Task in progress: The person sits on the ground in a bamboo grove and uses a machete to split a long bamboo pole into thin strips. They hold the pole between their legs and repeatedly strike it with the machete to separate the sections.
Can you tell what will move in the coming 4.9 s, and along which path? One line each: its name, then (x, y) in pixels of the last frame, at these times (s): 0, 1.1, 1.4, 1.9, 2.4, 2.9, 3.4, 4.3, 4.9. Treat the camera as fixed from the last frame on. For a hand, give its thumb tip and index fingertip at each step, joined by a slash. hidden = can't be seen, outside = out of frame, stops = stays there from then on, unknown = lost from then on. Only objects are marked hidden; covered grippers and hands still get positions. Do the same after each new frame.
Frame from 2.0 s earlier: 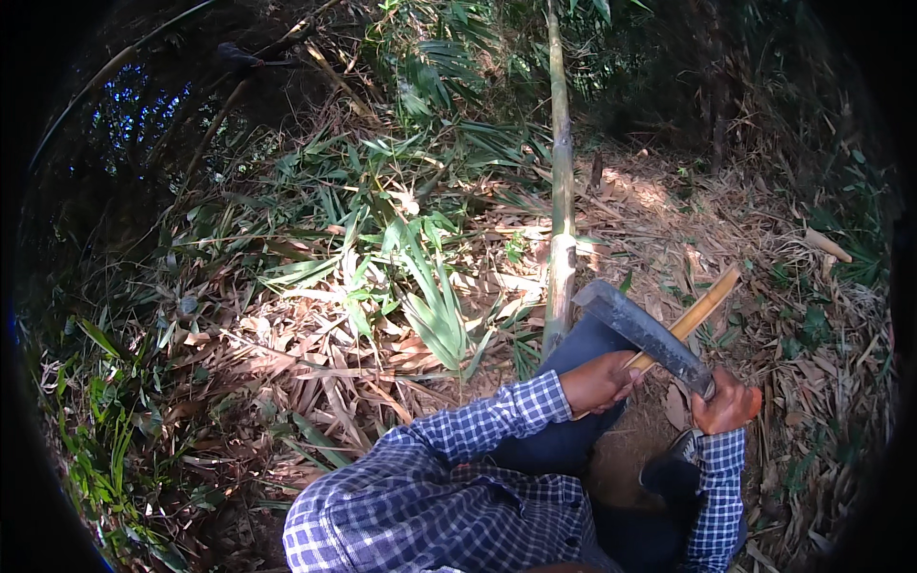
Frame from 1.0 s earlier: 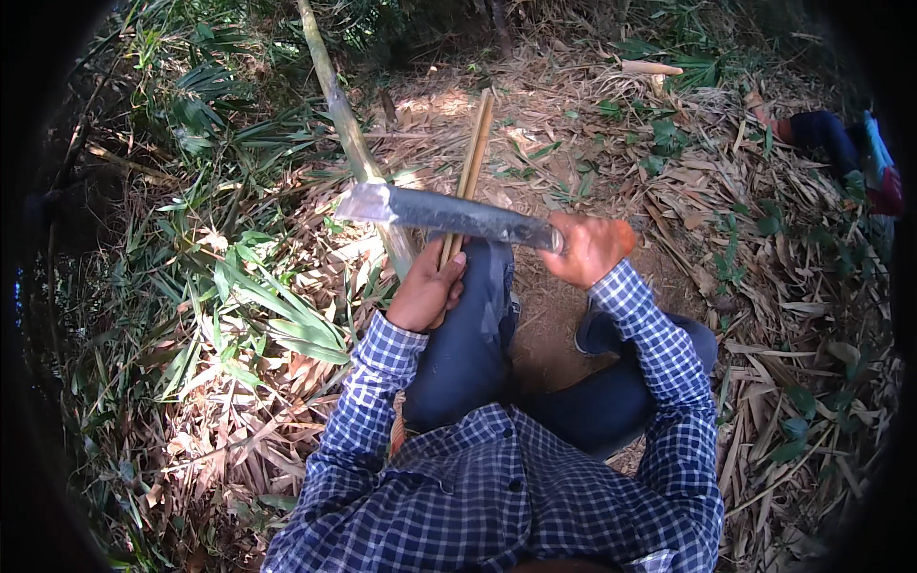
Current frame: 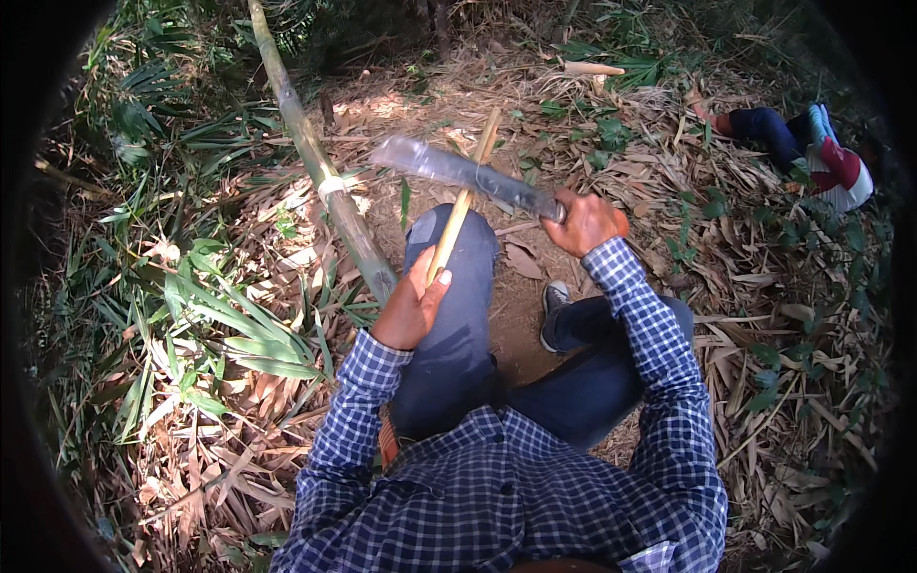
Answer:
machete with orange handle: (499, 185) (467, 219) (500, 169) (483, 209) (457, 243) (488, 171) (470, 203) (474, 221) (528, 144)
short split bamboo strip: (463, 208) (458, 181) (463, 181) (471, 185) (440, 196) (445, 204) (447, 202) (459, 184) (467, 191)
left hand: (446, 276)/(441, 250) (444, 251)/(450, 259) (447, 253)/(451, 261) (448, 254)/(450, 264) (430, 237)/(443, 257) (431, 241)/(444, 263) (430, 245)/(440, 268) (440, 246)/(447, 271) (445, 247)/(449, 272)
right hand: (548, 215)/(556, 204) (523, 223)/(531, 212) (540, 203)/(543, 188) (538, 204)/(540, 192) (510, 243)/(520, 227) (521, 213)/(528, 205) (527, 218)/(532, 211) (524, 226)/(529, 218) (552, 190)/(554, 180)

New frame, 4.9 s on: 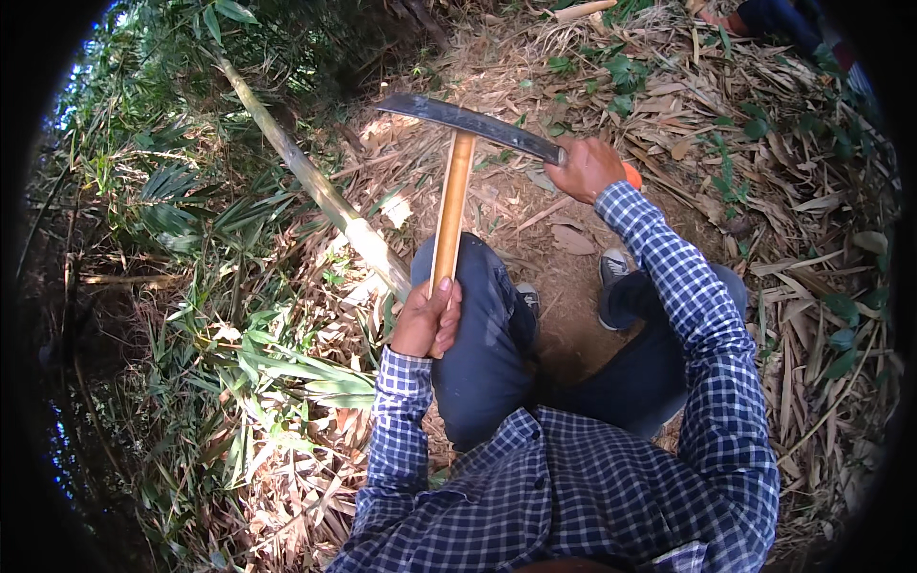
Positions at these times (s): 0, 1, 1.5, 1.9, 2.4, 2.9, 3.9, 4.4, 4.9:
machete with orange handle: (509, 135) (473, 173) (463, 170) (507, 116) (496, 143) (454, 267) (473, 197) (478, 217) (501, 139)
short split bamboo strip: (451, 215) (478, 249) (442, 230) (455, 110) (389, 197) (420, 244) (442, 226) (446, 212) (449, 218)
left hand: (445, 277)/(456, 300) (457, 276)/(452, 296) (395, 253)/(384, 256) (470, 215)/(456, 200) (412, 216)/(433, 217) (430, 288)/(444, 288) (446, 288)/(462, 296) stops
right hand: (550, 175)/(552, 162) (531, 198)/(528, 161) (518, 204)/(527, 186) (507, 169)/(526, 182) (502, 191)/(512, 181) (511, 258)/(513, 237) (528, 209)/(534, 190) (534, 206)/(540, 194) (547, 171)/(556, 162)

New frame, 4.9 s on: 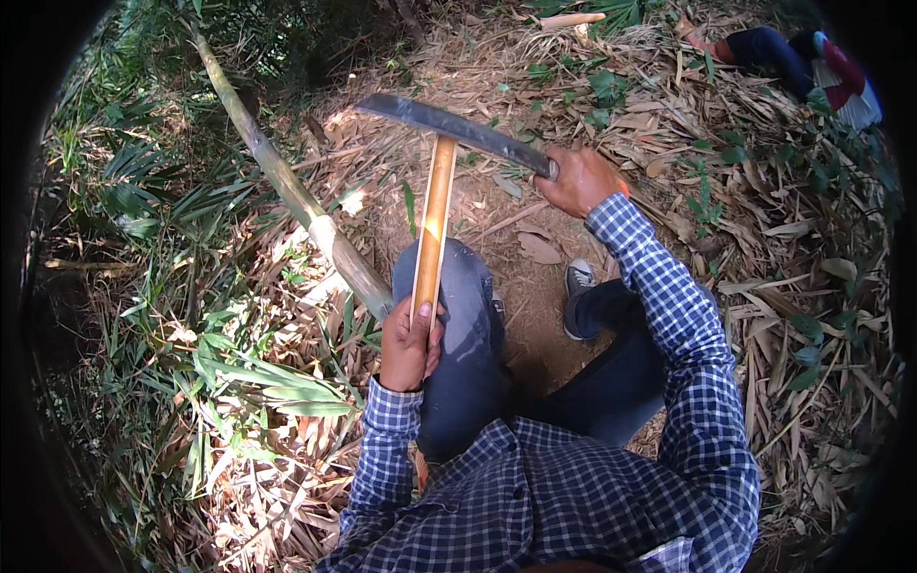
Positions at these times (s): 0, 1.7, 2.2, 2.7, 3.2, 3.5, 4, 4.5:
machete with orange handle: (493, 142) (439, 264) (464, 190) (450, 255) (448, 255) (451, 239) (464, 208) (466, 187)
left hand: (427, 300)/(441, 310) (415, 290)/(424, 298) (423, 292)/(434, 301) stops
right hand: (537, 180)/(547, 172) (495, 255)/(501, 235) (512, 218)/(519, 201) (512, 235)/(513, 222) (503, 236)/(510, 221) (510, 232)/(511, 213) (523, 224)/(526, 205) (521, 207)/(528, 195)

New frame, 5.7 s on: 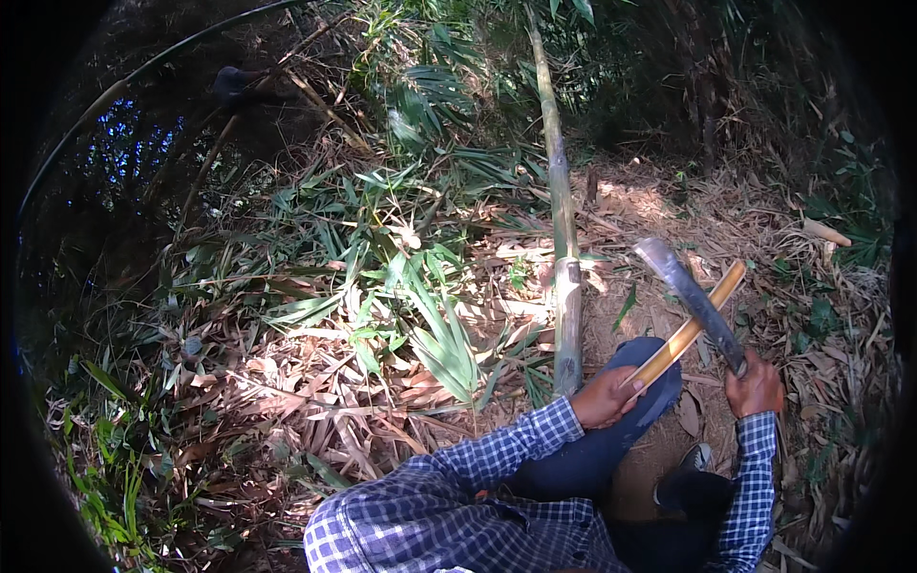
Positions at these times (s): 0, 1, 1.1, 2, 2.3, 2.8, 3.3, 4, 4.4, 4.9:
machete with orange handle: (708, 317) (719, 320) (724, 320) (670, 358) (739, 323) (714, 351) (678, 360) (727, 333) (751, 330) (776, 354)
short split bamboo strip: (685, 335) (671, 325) (671, 323) (683, 325) (687, 334) (688, 340) (672, 323) (677, 334) (693, 347) (709, 377)
left hand: (643, 380)/(640, 395) (630, 371)/(625, 382) (630, 368)/(625, 379) (642, 373)/(637, 384) (640, 380)/(636, 387) (636, 385)/(637, 394) (625, 376)/(625, 385) (635, 380)/(634, 391) (637, 395)/(638, 405) (653, 411)/(652, 420)
right hand: (735, 369)/(746, 360) (726, 367)/(734, 363) (731, 367)/(740, 362) (709, 383)/(717, 377) (740, 383)/(749, 375) (733, 406)/(744, 400) (704, 400)/(718, 392) (732, 388)/(746, 379) (748, 391)/(758, 387) (765, 417)/(779, 411)

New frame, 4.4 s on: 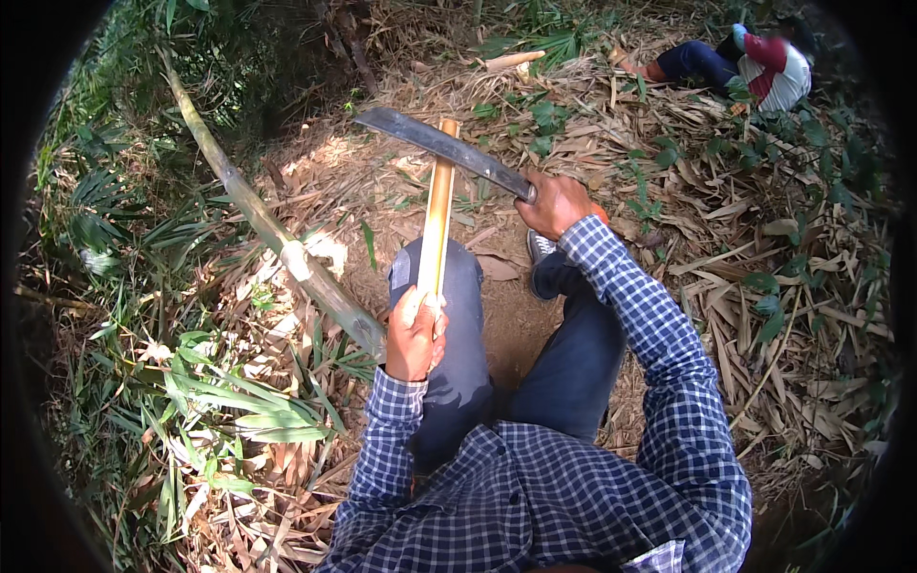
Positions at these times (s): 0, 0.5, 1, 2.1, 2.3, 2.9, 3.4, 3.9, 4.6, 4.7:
machete with orange handle: (480, 163) (521, 161) (554, 277) (555, 304) (558, 315) (562, 320) (664, 215) (548, 193) (549, 217) (544, 217)
short split bamboo strip: (437, 218) (474, 226) (420, 210) (391, 208) (384, 209) (379, 217) (445, 184) (537, 152) (503, 252) (516, 225)
left hand: (429, 297)/(438, 303) (456, 295)/(463, 301) (424, 284)/(436, 290) (403, 275)/(412, 279) (400, 276)/(408, 279) (391, 280)/(401, 283) (440, 266)/(454, 262) (521, 201)/(523, 215) (488, 301)/(488, 315) (502, 270)/(500, 285)
right hand: (522, 207)/(528, 197) (558, 210)/(566, 197) (557, 327)/(571, 315) (569, 357)/(580, 338) (568, 366)/(579, 346) (572, 372)/(578, 360) (659, 299)/(665, 292) (590, 228)/(600, 219) (581, 244)/(597, 236) (577, 244)/(594, 235)

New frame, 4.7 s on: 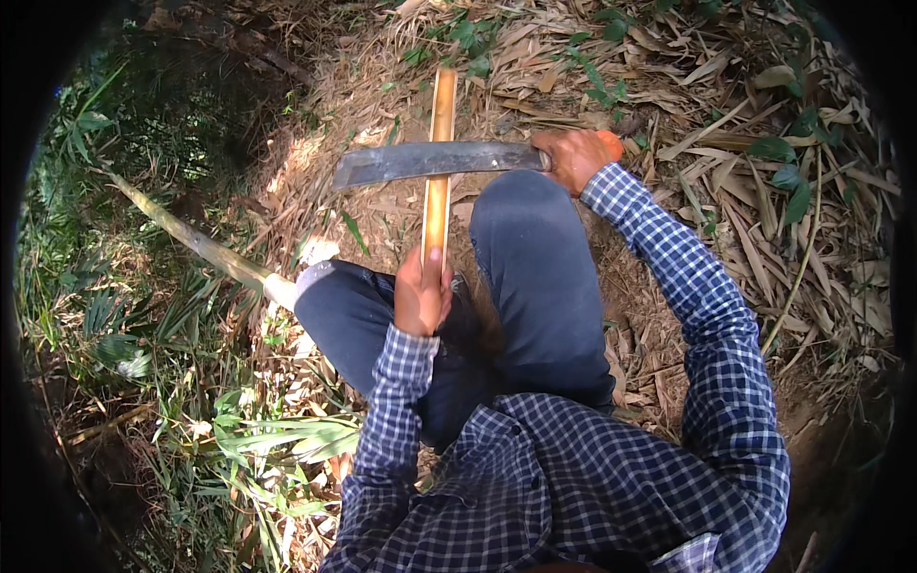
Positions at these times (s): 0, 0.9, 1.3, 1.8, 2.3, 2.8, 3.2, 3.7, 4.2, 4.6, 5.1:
machete with orange handle: (479, 156) (485, 141) outside (351, 58) (442, 35) (497, 39) (489, 45) (452, 85) (490, 17) (474, 115) (477, 165)
short split bamboo strip: (437, 186) (437, 255) (322, 142) (234, 162) (291, 176) (400, 164) (332, 105) (337, 98) (342, 90) (409, 79) (443, 158)
left hand: (439, 244)/(447, 257) (437, 347)/(447, 353) (365, 200)/(388, 194) (271, 151)/(274, 135) (334, 142)/(338, 130) (342, 264)/(320, 247) (356, 229)/(369, 210) unknown
right hand: (528, 171)/(546, 153) (542, 167)/(554, 146) (555, 66)/(561, 65) (377, 159)/(391, 160) (417, 112)/(420, 125) (460, 78)/(466, 89) (453, 71)/(451, 88) (459, 86)/(450, 103) (473, 51)/(475, 69) (541, 127)/(551, 111) (541, 157)/(538, 145)

